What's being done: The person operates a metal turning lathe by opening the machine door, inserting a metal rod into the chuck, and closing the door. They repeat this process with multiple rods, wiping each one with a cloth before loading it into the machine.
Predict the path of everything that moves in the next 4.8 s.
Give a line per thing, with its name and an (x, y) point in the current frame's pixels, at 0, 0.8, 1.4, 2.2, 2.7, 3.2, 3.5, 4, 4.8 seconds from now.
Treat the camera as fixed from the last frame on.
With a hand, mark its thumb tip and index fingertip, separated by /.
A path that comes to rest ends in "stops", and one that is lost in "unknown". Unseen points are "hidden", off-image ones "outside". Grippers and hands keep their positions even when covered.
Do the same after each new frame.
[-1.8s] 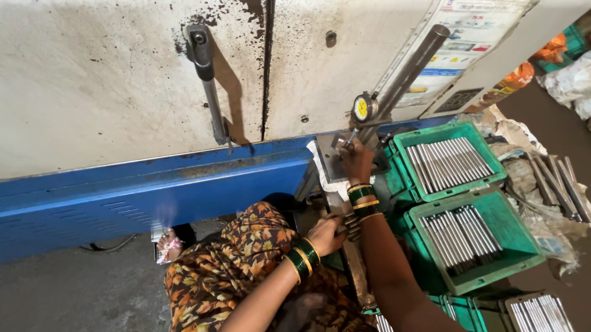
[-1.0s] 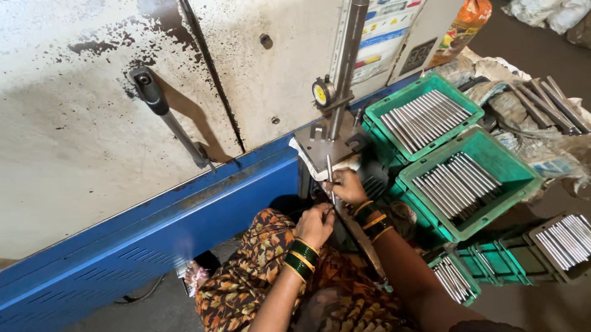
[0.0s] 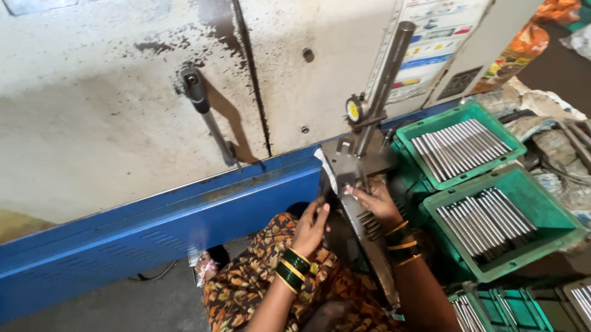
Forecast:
machined steel rod: (364, 179) (294, 226) (289, 226) (319, 205) (362, 171) (393, 156) (346, 154) (329, 163) (324, 200)
dark U-shaped snap gauge: (351, 189) (295, 220) (291, 220) (311, 215) (358, 185) (381, 163) (386, 167) stops
square steel gauge with hole: (344, 146) (344, 146) (344, 146) (344, 146) (344, 146) (344, 146) (344, 146) (341, 153) (305, 214)
left hand: (327, 207)/(323, 199) (277, 211)/(290, 221) (273, 212)/(285, 225) (294, 204)/(305, 213) (326, 209)/(325, 202) (338, 219)/(347, 222) (342, 223)/(349, 227) (338, 228)/(346, 230) (293, 217)/(303, 216)
right hand: (348, 189)/(356, 197) (306, 230)/(300, 221) (303, 229)/(295, 227) (311, 217)/(315, 209) (356, 180)/(355, 182) (383, 156)/(388, 160) (342, 157)/(348, 151) (330, 166)/(334, 161) (315, 212)/(316, 201)

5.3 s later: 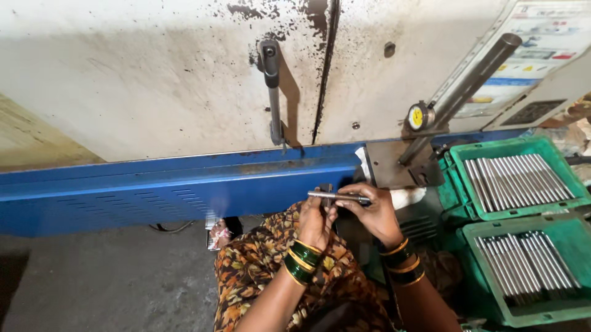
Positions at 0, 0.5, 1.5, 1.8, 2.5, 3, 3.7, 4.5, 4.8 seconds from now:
machined steel rod: (338, 196) (336, 214) (340, 184) (352, 184) (354, 175) (411, 161) (412, 150) (420, 186) (403, 196)
square steel gauge with hole: (326, 196) (333, 205) (346, 194) (353, 194) (354, 194) (372, 192) (393, 151) stops
left hand: (317, 190)/(325, 191) (321, 200)/(334, 210) (335, 167)/(345, 186) (349, 168)/(358, 188) (350, 169)/(360, 188) (374, 169)/(376, 178) (372, 166)/(372, 163) (378, 209)/(384, 206) (389, 203)/(398, 195)
right hand: (340, 202)/(342, 191) (347, 219)/(345, 213) (357, 192)/(355, 179) (375, 196)/(368, 184) (370, 185)/(368, 179) (394, 169)/(403, 170) (404, 149)/(400, 151) (421, 182)/(427, 179) (422, 197)/(421, 185)

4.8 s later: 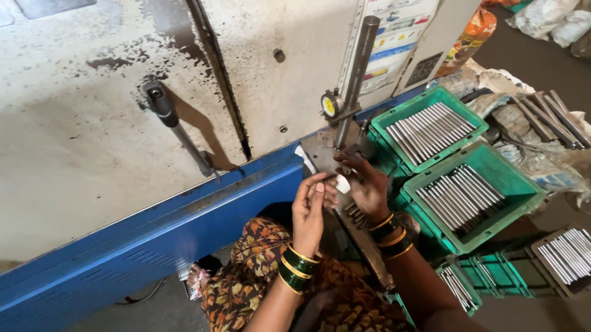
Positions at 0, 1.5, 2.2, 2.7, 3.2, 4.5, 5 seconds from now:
machined steel rod: (331, 177) (427, 112) (433, 122) (433, 120) hidden hidden hidden
pink patterned cloth: (406, 227) (406, 227) (406, 227) (406, 227) (402, 239) (311, 215) (308, 212)
left hand: (321, 188)/(327, 178) (384, 224)/(388, 214) (385, 211)/(389, 206) (378, 213)/(383, 208) (370, 219)/(375, 213) (292, 207)/(301, 206) (293, 207)/(303, 205)
right hand: (347, 173)/(342, 162) (424, 118)/(431, 109) (428, 121)/(425, 117) (426, 122)/(426, 115) (395, 238)/(402, 235) (315, 244)/(309, 222) (311, 235)/(306, 219)

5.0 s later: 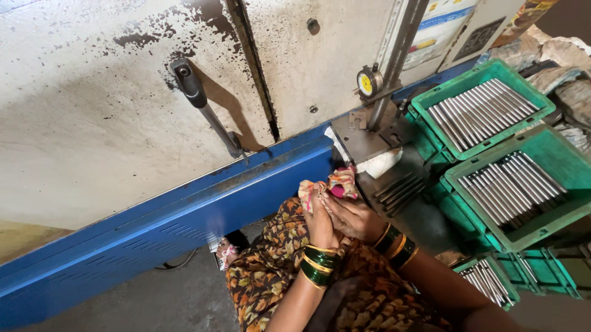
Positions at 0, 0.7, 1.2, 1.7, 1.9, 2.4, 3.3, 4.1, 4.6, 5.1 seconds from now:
pink patterned cloth: (331, 190) (338, 184) (386, 185) (434, 239) (443, 255) stops
plain steel rod: hidden hidden hidden hidden hidden (390, 182) (358, 157) (339, 181) (322, 197) (321, 199)
left hand: (315, 185)/(326, 183) (343, 204)/(336, 184) (359, 204)/(375, 199) (370, 204)/(377, 202) (371, 208)/(380, 206) (361, 206)/(369, 204) (297, 198)/(300, 192) (299, 225)/(299, 201) (309, 232)/(308, 204) (304, 228)/(300, 199)
right hand: (333, 214)/(328, 198) (337, 209)/(323, 185) (379, 184)/(386, 184) (413, 219)/(413, 209) (396, 186)/(393, 183) (387, 182)/(381, 178) (343, 150)/(340, 159) (351, 149)/(314, 159) (316, 172)/(279, 189) (320, 175)/(288, 188)

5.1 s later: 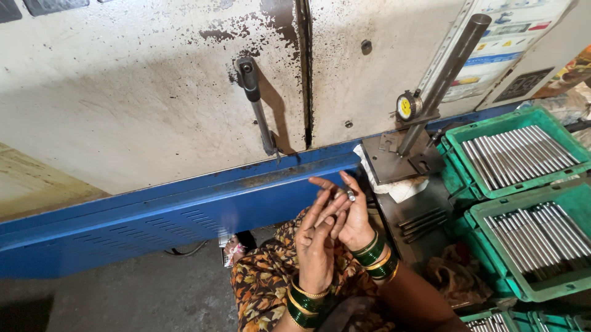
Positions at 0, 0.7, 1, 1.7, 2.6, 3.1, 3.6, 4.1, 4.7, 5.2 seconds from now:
plain steel rod: (345, 196) (377, 83) (360, 80) (361, 78) (368, 50) (374, 52) (381, 56) (380, 55) (376, 58) (374, 56)
left hand: (327, 216)/(328, 190) (283, 189)/(275, 168) (268, 169)/(257, 150) (277, 132)/(274, 129) (276, 123)/(273, 124) (280, 128)/(274, 127) (285, 133)/(279, 130) (285, 131)/(277, 128) stops
right hand: (347, 176)/(316, 183) (356, 72)/(359, 64) (346, 73)/(351, 63) (349, 67)/(351, 63) (357, 35)/(349, 34) (361, 38)/(356, 39) (369, 41)/(364, 42) (364, 40)/(364, 40) (360, 44)/(356, 42) (359, 41)/(358, 41)

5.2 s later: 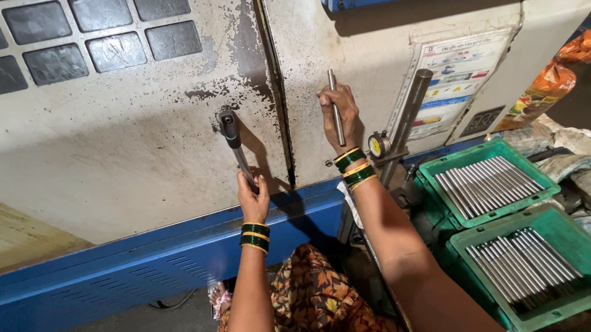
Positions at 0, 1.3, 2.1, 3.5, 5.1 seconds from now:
left hand: (261, 176)/(254, 171) (260, 176)/(253, 171) (258, 176)/(251, 174) (258, 178)/(250, 173) (250, 176)/(239, 166)

